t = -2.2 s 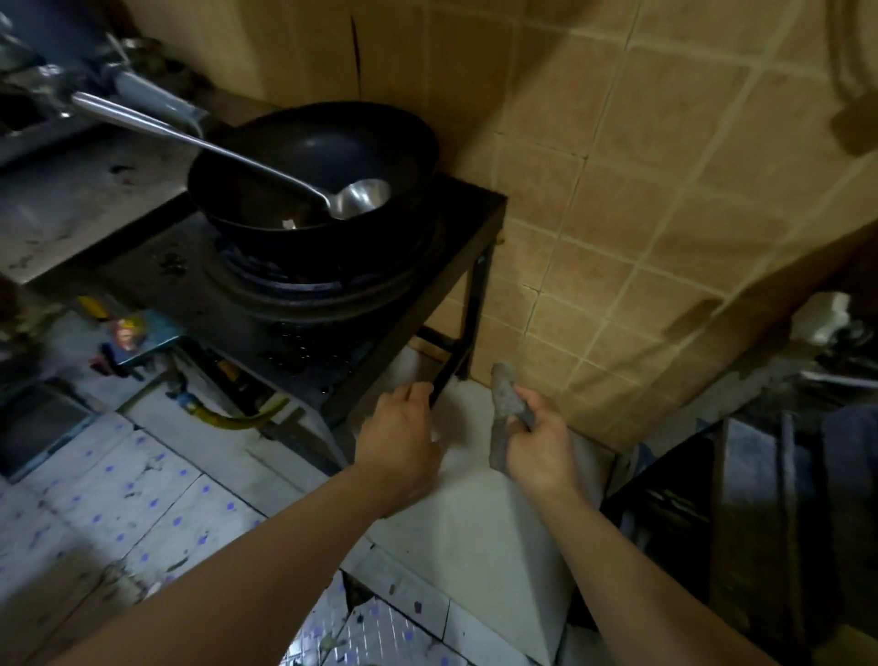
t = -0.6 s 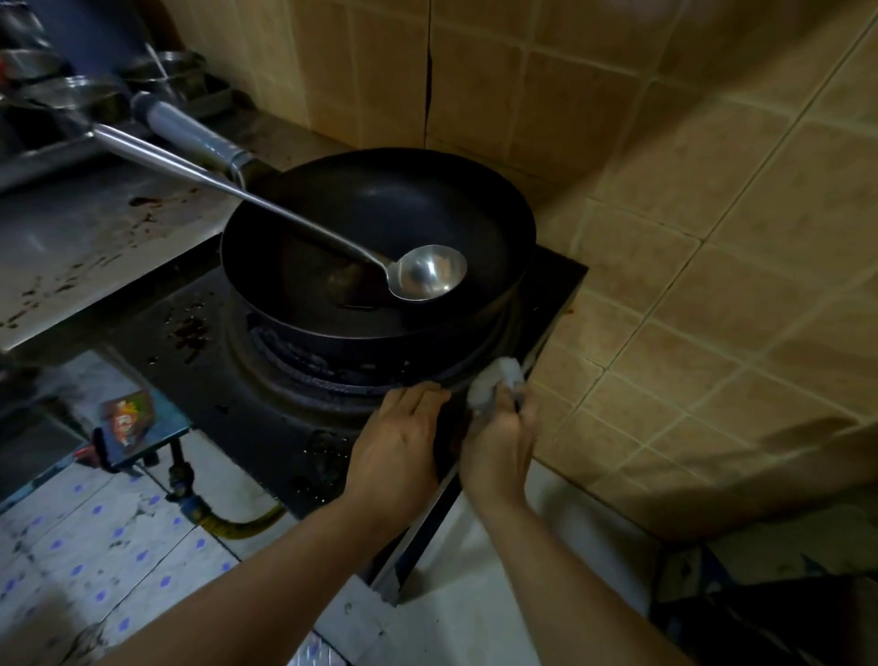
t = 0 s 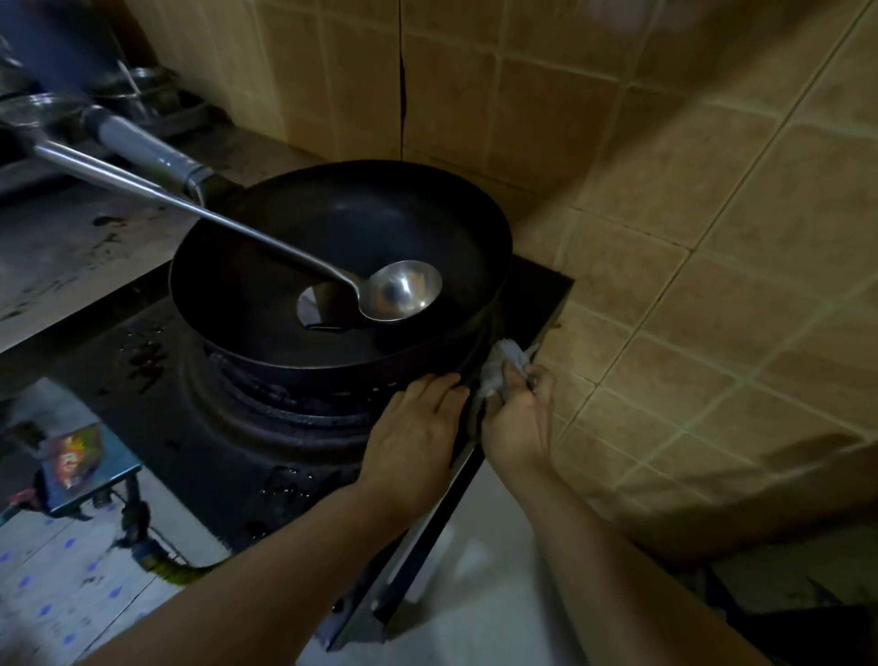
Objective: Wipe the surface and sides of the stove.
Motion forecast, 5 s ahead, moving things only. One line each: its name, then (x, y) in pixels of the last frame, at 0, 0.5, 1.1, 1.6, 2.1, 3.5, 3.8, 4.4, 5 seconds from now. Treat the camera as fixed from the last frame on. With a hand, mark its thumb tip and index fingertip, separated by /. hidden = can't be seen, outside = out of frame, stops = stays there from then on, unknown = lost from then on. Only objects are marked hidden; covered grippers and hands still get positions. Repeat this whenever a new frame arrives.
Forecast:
grey cleaning cloth: (502, 368) (514, 334) (522, 305) (526, 282) (544, 289) (485, 399) (487, 393) (434, 439) (415, 450)
left hand: (437, 453)/(461, 396) (505, 387)/(509, 365) (490, 378)/(502, 374) (501, 409)/(504, 362) (508, 381)/(512, 353) (427, 480)/(429, 453) (384, 502)/(397, 463) (294, 571)/(325, 499) (216, 568)/(238, 473)
right hand: (497, 387)/(504, 356) (516, 350)/(512, 327) (525, 320)/(526, 290) (527, 298)/(528, 271) (542, 302)/(546, 288) (469, 413)/(483, 392) (477, 395)/(494, 360) (432, 467)/(433, 430) (413, 491)/(416, 457)

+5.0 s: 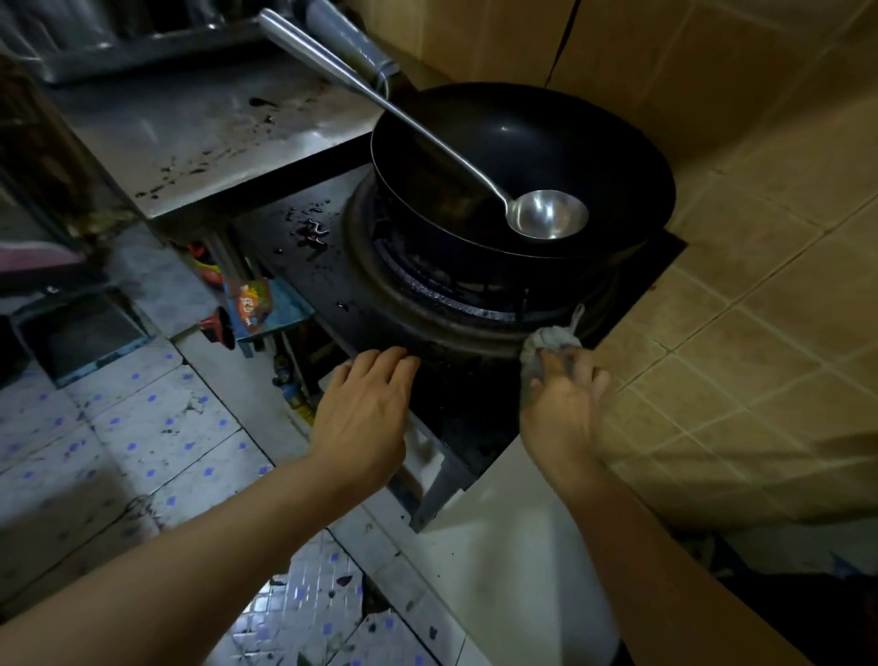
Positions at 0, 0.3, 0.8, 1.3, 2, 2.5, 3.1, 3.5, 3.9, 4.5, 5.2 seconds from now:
grey cleaning cloth: (546, 353) (473, 355) (410, 340) (387, 329) (339, 308) (371, 332) (411, 370) (457, 414) (547, 404) (575, 362) (481, 469)
left hand: (398, 400)/(422, 332) (404, 403)/(419, 332) (364, 402)/(370, 328) (335, 388)/(341, 314) (296, 365)/(297, 309) (293, 378)/(295, 318) (329, 421)/(343, 356) (388, 436)/(402, 361) (437, 435)/(452, 360) (437, 432)/(463, 371) (384, 490)/(418, 424)
right hand: (542, 385)/(543, 361) (476, 386)/(459, 344) (410, 369)/(401, 319) (397, 376)/(384, 324) (347, 347)/(329, 297) (387, 384)/(372, 342) (420, 431)/(411, 380) (465, 477)/(459, 427) (566, 463)/(554, 411) (560, 396)/(564, 345) (472, 513)/(468, 452)

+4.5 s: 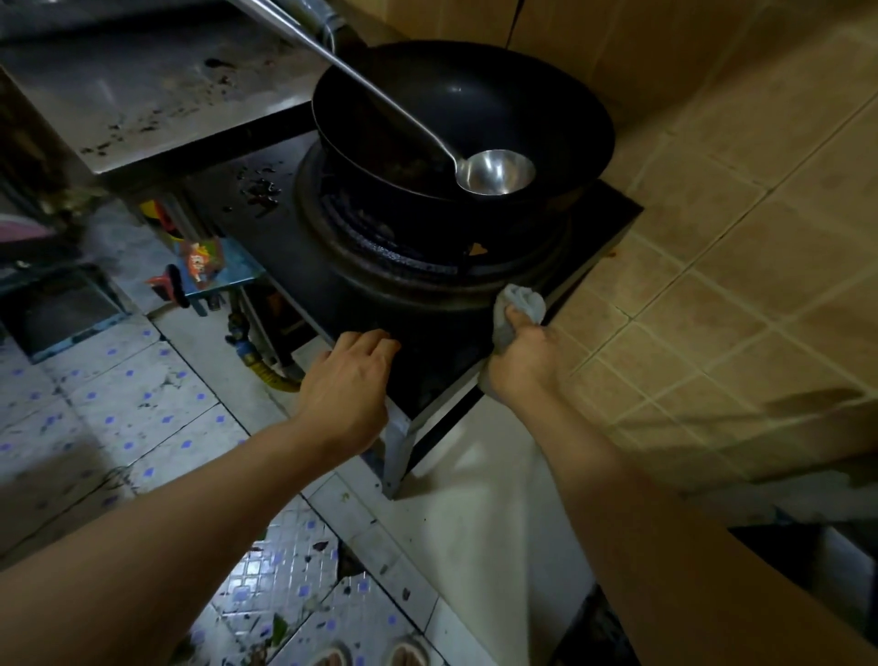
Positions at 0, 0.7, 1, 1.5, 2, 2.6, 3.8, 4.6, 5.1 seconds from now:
grey cleaning cloth: (516, 314) (413, 410) (344, 439) (195, 387) (9, 224) (22, 61) (174, 77) (246, 181) (271, 197)
left hand: (373, 378)/(401, 320) (314, 427)/(353, 368) (264, 442)/(290, 371) outside/(6, 372) outside outside (135, 46)/(188, 33) (201, 118)/(251, 115) (228, 130)/(267, 129)
right hand: (500, 347)/(508, 300) (401, 450)/(403, 396) (345, 462)/(335, 404) (208, 408)/(186, 340) (21, 243)/(20, 170) (24, 68)/(38, 26) (150, 81)/(205, 68) (221, 181)/(276, 179) (236, 203)/(280, 197)

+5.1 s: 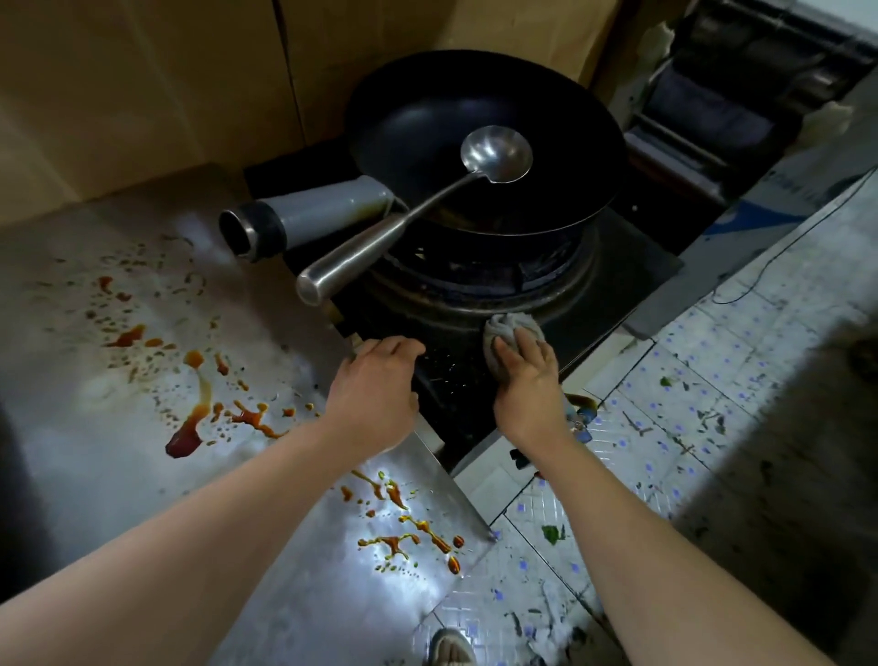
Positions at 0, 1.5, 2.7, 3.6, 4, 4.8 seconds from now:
grey cleaning cloth: (510, 342) (377, 319) (377, 321) (490, 343) (567, 332) (501, 399)
left hand: (416, 384)/(423, 335) (341, 368)/(352, 312) (331, 355)/(341, 301) (422, 382)/(434, 332) (448, 385)/(467, 335) (408, 423)/(428, 364)
right hand: (504, 385)/(496, 341) (372, 358)/(367, 307) (375, 355)/(352, 316) (514, 373)/(490, 338) (572, 369)/(563, 325) (498, 445)/(494, 401)

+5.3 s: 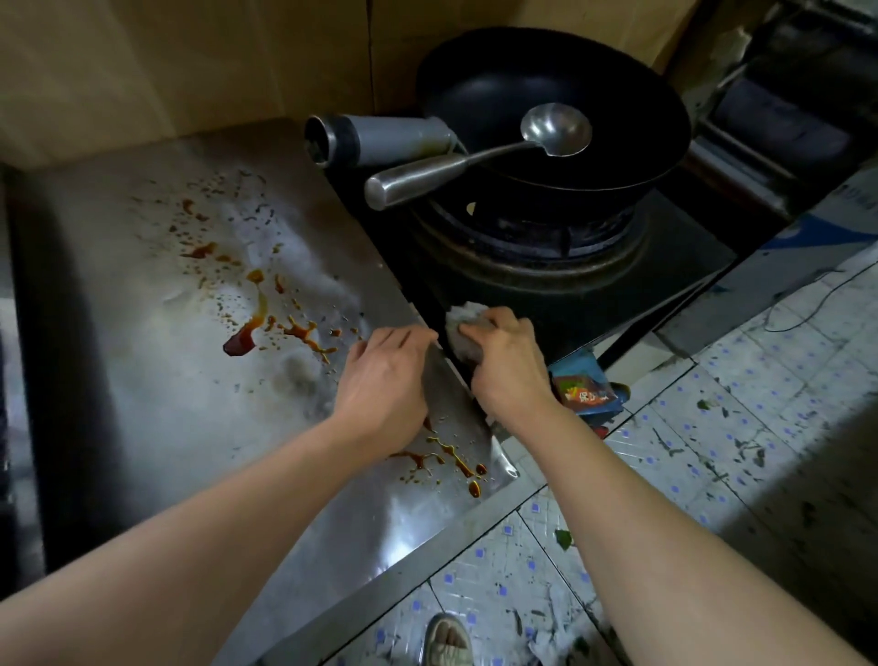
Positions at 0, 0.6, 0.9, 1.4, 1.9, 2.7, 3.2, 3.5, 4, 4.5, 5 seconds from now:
grey cleaning cloth: (468, 330) (504, 391) (479, 407) (413, 425) (409, 408) (304, 356) (254, 318) (289, 290) (308, 254) (259, 238) (192, 236)
left hand: (405, 368)/(435, 315) (381, 395)/(413, 337) (334, 425)/(368, 355) (280, 467)/(309, 388) (258, 465)/(288, 393) (221, 425)/(232, 363) (188, 409)/(174, 341) (175, 392)/(158, 324) (188, 360)/(176, 305) (141, 317)/(130, 280) (140, 279)/(122, 254)
right hand: (481, 359)/(461, 315) (519, 423)/(496, 402) (498, 435)/(475, 374) (417, 462)/(415, 385) (418, 446)/(395, 387) (329, 388)/(291, 341) (276, 345)/(244, 310) (296, 321)/(267, 288) (327, 281)/(295, 240) (260, 265)/(233, 234) (195, 252)/(166, 226)

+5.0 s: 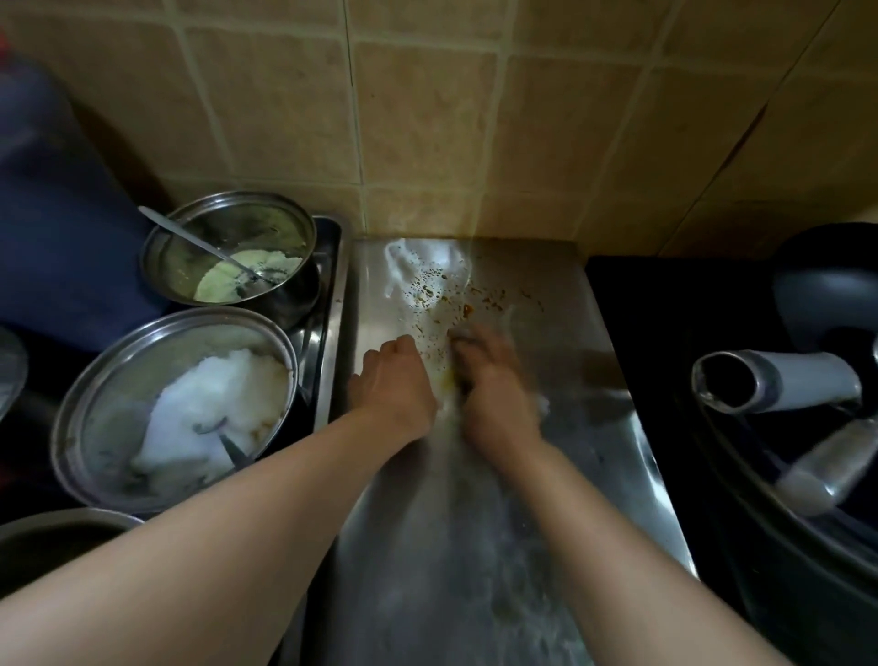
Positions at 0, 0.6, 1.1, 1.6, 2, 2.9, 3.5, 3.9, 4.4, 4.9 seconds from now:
grey cleaning cloth: (469, 352) (487, 298) (445, 266) (509, 251) (558, 296) (455, 329) (461, 422) (565, 464) (526, 610) outside
left hand: (417, 385)/(408, 350) (407, 333)/(401, 305) (401, 328)/(393, 285) (403, 320)/(388, 274) (399, 339)/(390, 298) (391, 394)/(376, 350) (404, 470)/(392, 410) (420, 530)/(416, 458) (445, 597)/(445, 532) outside/(452, 597)
right hand: (465, 368)/(451, 333) (482, 314)/(473, 281) (452, 289)/(429, 276) (508, 264)/(500, 244) (540, 311)/(539, 291) (456, 342)/(437, 315) (487, 454)/(451, 418) (571, 517)/(543, 452) outside/(496, 609) outside/(554, 664)

